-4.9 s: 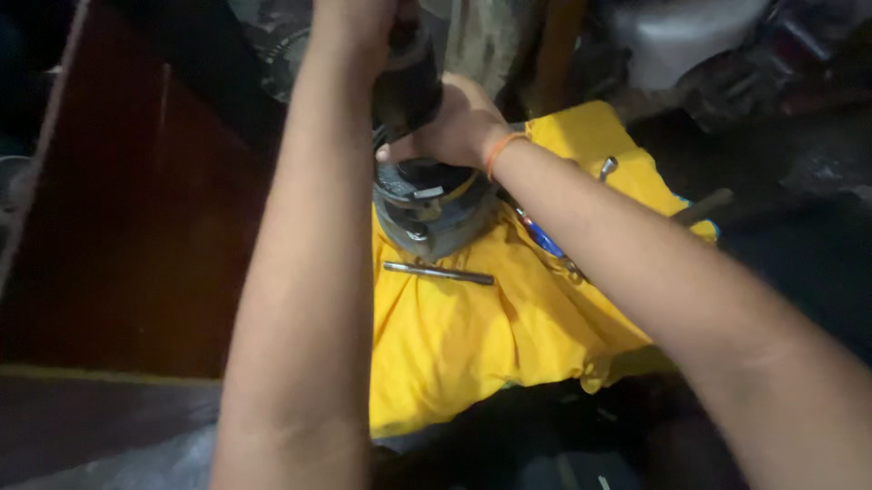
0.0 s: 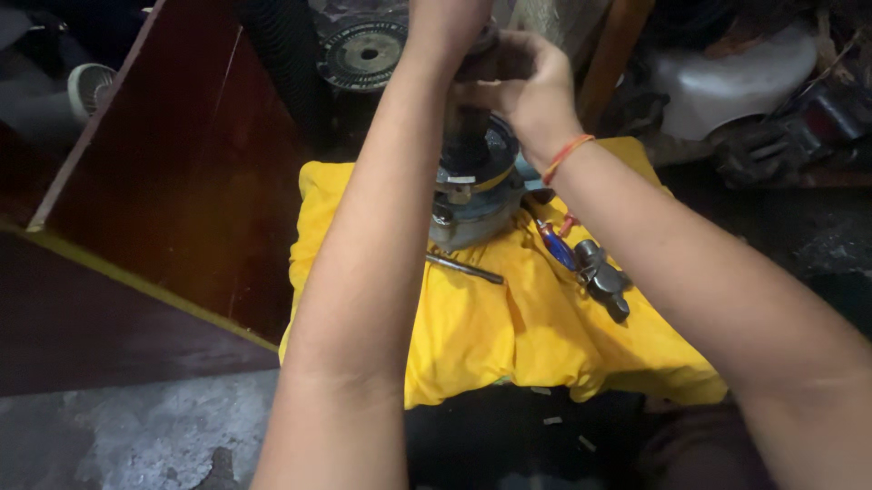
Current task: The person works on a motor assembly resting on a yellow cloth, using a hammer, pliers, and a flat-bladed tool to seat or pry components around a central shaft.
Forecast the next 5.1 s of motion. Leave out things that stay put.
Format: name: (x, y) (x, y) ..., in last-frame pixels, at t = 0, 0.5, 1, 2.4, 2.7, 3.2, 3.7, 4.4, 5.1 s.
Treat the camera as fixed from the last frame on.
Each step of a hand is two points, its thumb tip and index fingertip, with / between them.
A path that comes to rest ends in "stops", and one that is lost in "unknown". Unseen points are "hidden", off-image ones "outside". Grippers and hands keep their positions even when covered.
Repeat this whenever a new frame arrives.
dark piece of sandpaper: (499, 61) (495, 59) (496, 50) (506, 54) (496, 90) (499, 68) (495, 84) (521, 22) (522, 61)
cylindrical motor rotor with shaft: (469, 88) (465, 87) (468, 79) (479, 77) (481, 83) (474, 78) (476, 71) (480, 72) (480, 77)
right hand: (468, 81)/(483, 41) (457, 92)/(470, 56) (458, 89)/(472, 58) (479, 101)/(487, 70) (469, 131)/(471, 97) (475, 112)/(487, 76) (481, 108)/(491, 76) (489, 67)/(495, 30) (501, 83)/(502, 58)

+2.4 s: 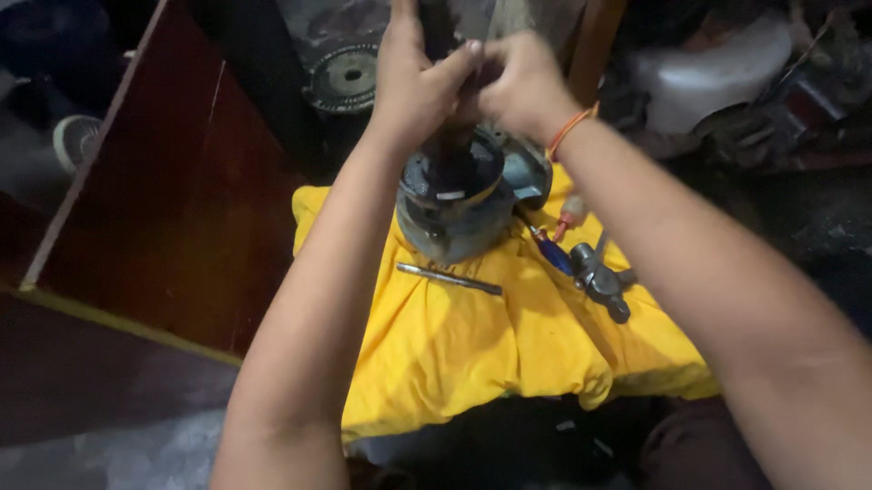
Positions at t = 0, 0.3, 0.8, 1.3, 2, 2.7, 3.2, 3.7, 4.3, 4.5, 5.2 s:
dark piece of sandpaper: (480, 75) (473, 109) (473, 89) (471, 104) (490, 45) (495, 80) (503, 41) (529, 45) (536, 35) (537, 42) (490, 47)
left hand: (476, 49)/outside (484, 51)/(436, 2) (478, 53)/(457, 23) (464, 30)/(451, 3) (446, 24)/(445, 8) (462, 33)/(446, 12) (455, 24)/(446, 5) (484, 116)/(424, 49) (467, 118)/(452, 52) (470, 125)/(455, 52) (481, 114)/(422, 43)
right hand: (458, 121)/(463, 91) (450, 150)/(450, 117) (454, 132)/(463, 97) (459, 127)/(467, 96) (462, 88)/(466, 54) (477, 102)/(476, 79) (488, 69)/(484, 48) (571, 25)/(518, 15) (608, 30)/outside (612, 39)/outside (463, 71)/(454, 35)

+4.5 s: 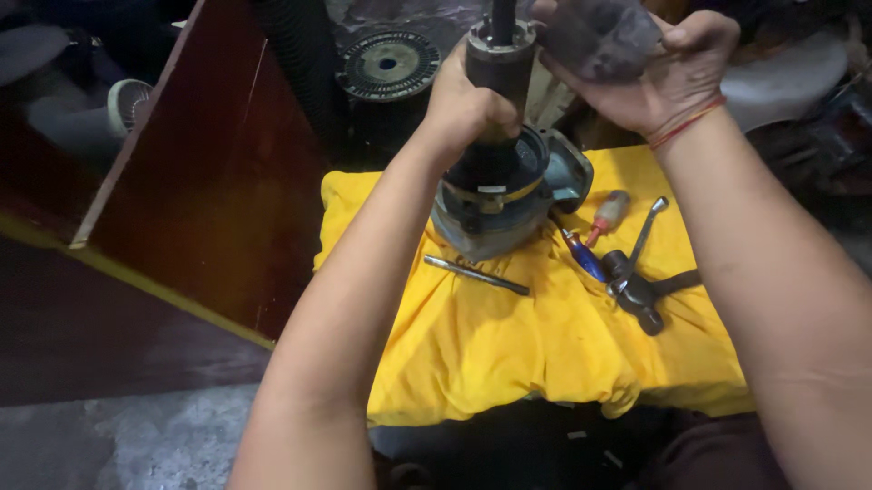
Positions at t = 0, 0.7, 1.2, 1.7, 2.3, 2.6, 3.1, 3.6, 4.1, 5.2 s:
dark piece of sandpaper: (601, 37) (547, 40) (538, 56) (533, 60) (525, 95) (517, 111) (516, 101) (587, 172) (638, 223) hidden
cylindrical motor rotor with shaft: (499, 82) (505, 86) (507, 74) (516, 82) (514, 85) (510, 91) (511, 90) (505, 91) (503, 89) (492, 92)
left hand: (515, 119)/(506, 44) (527, 109)/(474, 32) (539, 102)/(471, 35) (506, 22)/(489, 2) (510, 12)/(500, 18) (508, 13)/(500, 18) (502, 13)/(502, 32) (499, 18)/(508, 38) (493, 26)/(497, 43) (501, 154)/(522, 175)
right hand: (683, 37)/outside (517, 63)/(510, 26) (508, 94)/(520, 55) (520, 106)/(523, 76) (499, 123)/(511, 102) (494, 137)/(508, 106) (491, 141)/(505, 109) (584, 57)/(598, 38) (624, 214)/(635, 199) (583, 232)/(569, 228)

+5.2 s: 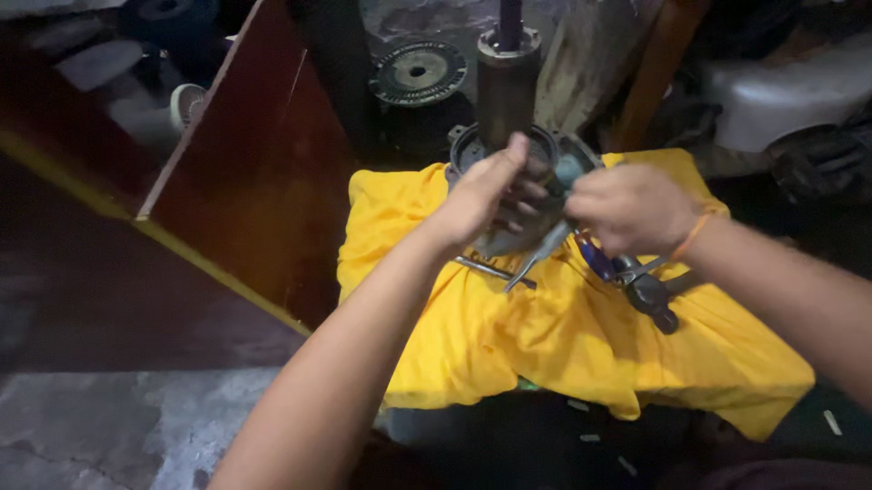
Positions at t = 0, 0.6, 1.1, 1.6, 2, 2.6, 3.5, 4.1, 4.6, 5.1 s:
flat metal file: (556, 235) (573, 199) (499, 114) (570, 5) (556, 13) (591, 27) outside outside outside outside
cylindrical motor rotor with shaft: (507, 88) (507, 88) (507, 88) (520, 77) (513, 72) (512, 67) (513, 71) stops
left hand: (515, 140)/(537, 164) (505, 110)/(547, 118) (482, 59)/(471, 56) (550, 58)/outside (545, 76)/outside stops
right hand: (594, 220)/(580, 215) (595, 186)/(581, 184) (533, 182)/(539, 122) outside outside outside/(595, 13) (580, 36)/outside (542, 3)/outside (588, 5)/outside outside

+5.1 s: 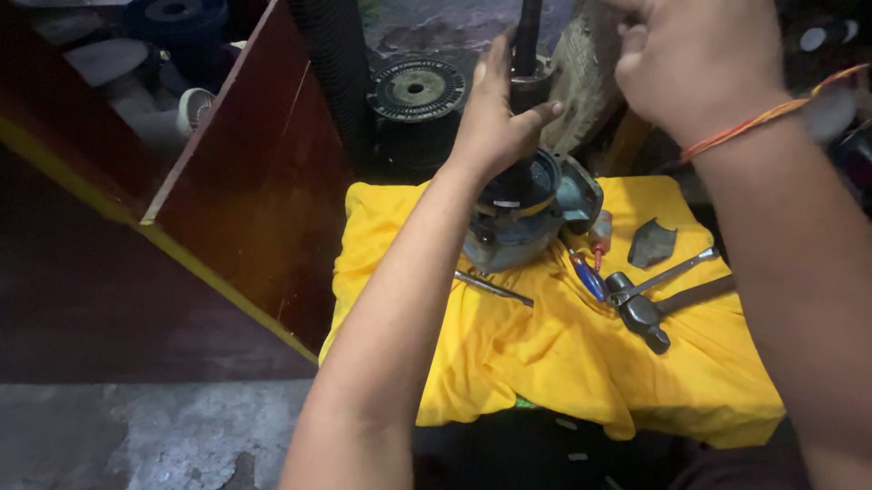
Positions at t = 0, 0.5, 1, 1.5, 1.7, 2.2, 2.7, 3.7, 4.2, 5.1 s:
flat metal file: (599, 20) (606, 25) (591, 48) (606, 62) (594, 40) (615, 6) outside (574, 35) (591, 39) (618, 46)
left hand: (558, 107)/(515, 22) (553, 107)/(511, 23) (555, 111)/(515, 23) (555, 108)/(515, 22) (557, 108)/(518, 23) (558, 107)/(520, 23) (555, 108)/(521, 25) (548, 119)/(522, 36) (557, 112)/(519, 58) (559, 118)/(519, 62)
right hand: (645, 31)/(620, 16) (585, 50)/outside (571, 60)/(556, 3) (592, 71)/(574, 16) (578, 54)/(564, 25) (631, 49)/outside (618, 32)/(622, 18) (564, 55)/outside (575, 3)/outside (604, 15)/outside

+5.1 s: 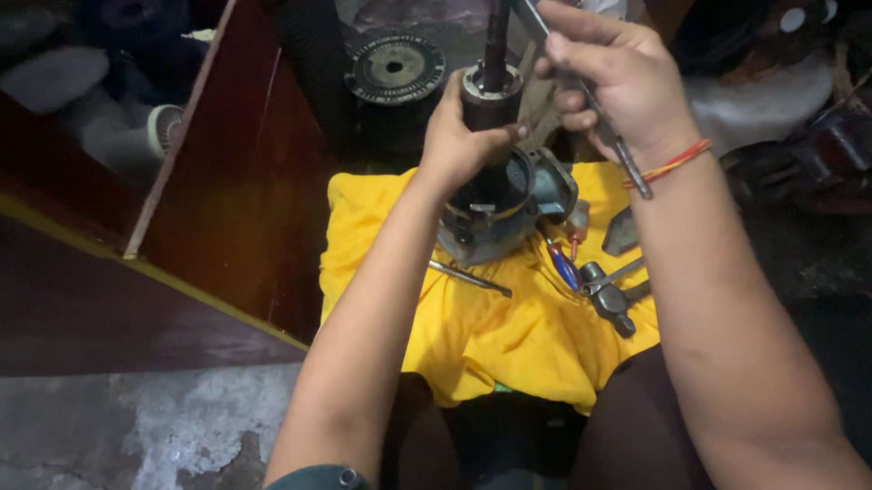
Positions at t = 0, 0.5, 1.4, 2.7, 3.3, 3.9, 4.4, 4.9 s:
flat metal file: (572, 71) (576, 75) (575, 75) (615, 97) (567, 98) (553, 86) (551, 95) (539, 92)
left hand: (522, 131)/(483, 73) (518, 130)/(479, 70) (487, 51)/(479, 12) (492, 58)/(485, 22) (493, 59)/(478, 9) (493, 64)/outside stops
right hand: (557, 42)/(542, 13) (554, 37)/(542, 20) (549, 44)/(527, 21) (574, 61)/(569, 66) (540, 38)/(530, 40) (541, 41)/(528, 11) (533, 54)/(516, 7) (525, 44)/(508, 1)

